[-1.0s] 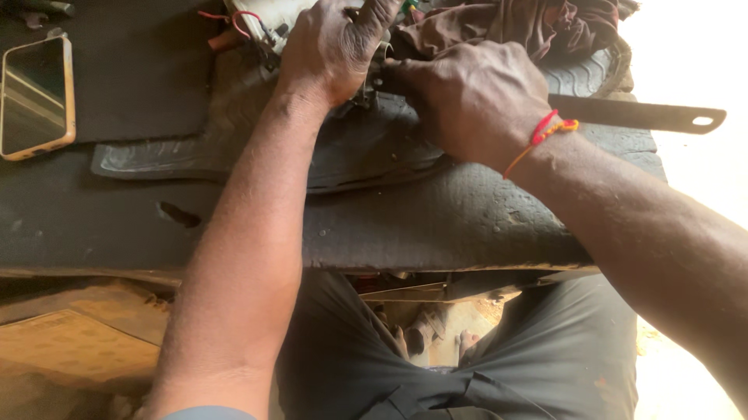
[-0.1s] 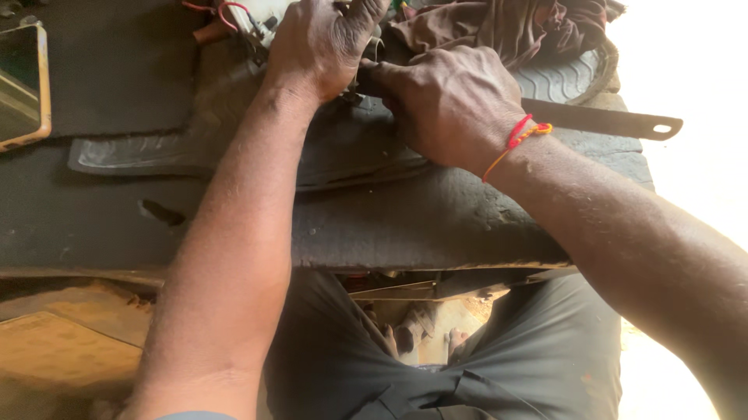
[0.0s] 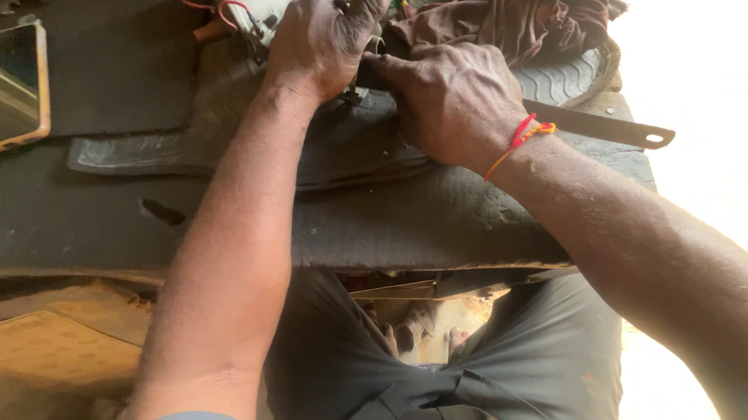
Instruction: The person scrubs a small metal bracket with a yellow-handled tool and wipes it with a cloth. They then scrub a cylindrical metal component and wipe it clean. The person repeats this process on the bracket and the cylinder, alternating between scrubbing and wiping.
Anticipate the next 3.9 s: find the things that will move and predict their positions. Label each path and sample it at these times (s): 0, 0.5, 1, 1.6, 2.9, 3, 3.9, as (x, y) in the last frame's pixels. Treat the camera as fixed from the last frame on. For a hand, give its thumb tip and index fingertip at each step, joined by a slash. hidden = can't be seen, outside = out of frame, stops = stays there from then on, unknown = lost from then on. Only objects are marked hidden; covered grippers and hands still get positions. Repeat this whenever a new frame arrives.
flat dark metal saw blade: (535, 112) (525, 117) (526, 115) (544, 111) (554, 96) (557, 95) (538, 94)
small metal bracket with ring clamp: (369, 52) (366, 57) (366, 54) (370, 35) (352, 37) (352, 37) (367, 35)
left hand: outside/(367, 21) outside/(367, 17) outside (355, 3)/outside (340, 24)/outside (353, 5)/outside outside/(378, 6)
right hand: (408, 97)/(356, 58) (399, 88)/(354, 60) (394, 96)/(353, 66) (409, 62)/(388, 25) (417, 75)/(391, 15) (416, 74)/(390, 7) (401, 72)/(391, 45)

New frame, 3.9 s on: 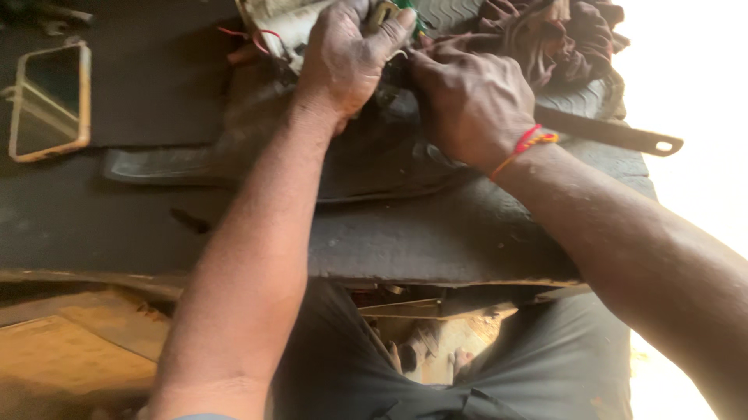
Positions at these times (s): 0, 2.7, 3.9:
flat dark metal saw blade: (548, 119) (542, 129) (599, 122)
small metal bracket with ring clamp: (392, 61) (389, 67) (408, 81)
left hand: (411, 14)/(403, 35) (401, 25)/(366, 50) (434, 3)/(424, 49)
right hand: (421, 94)/(413, 70) (417, 106)/(395, 85) (465, 88)/(451, 67)

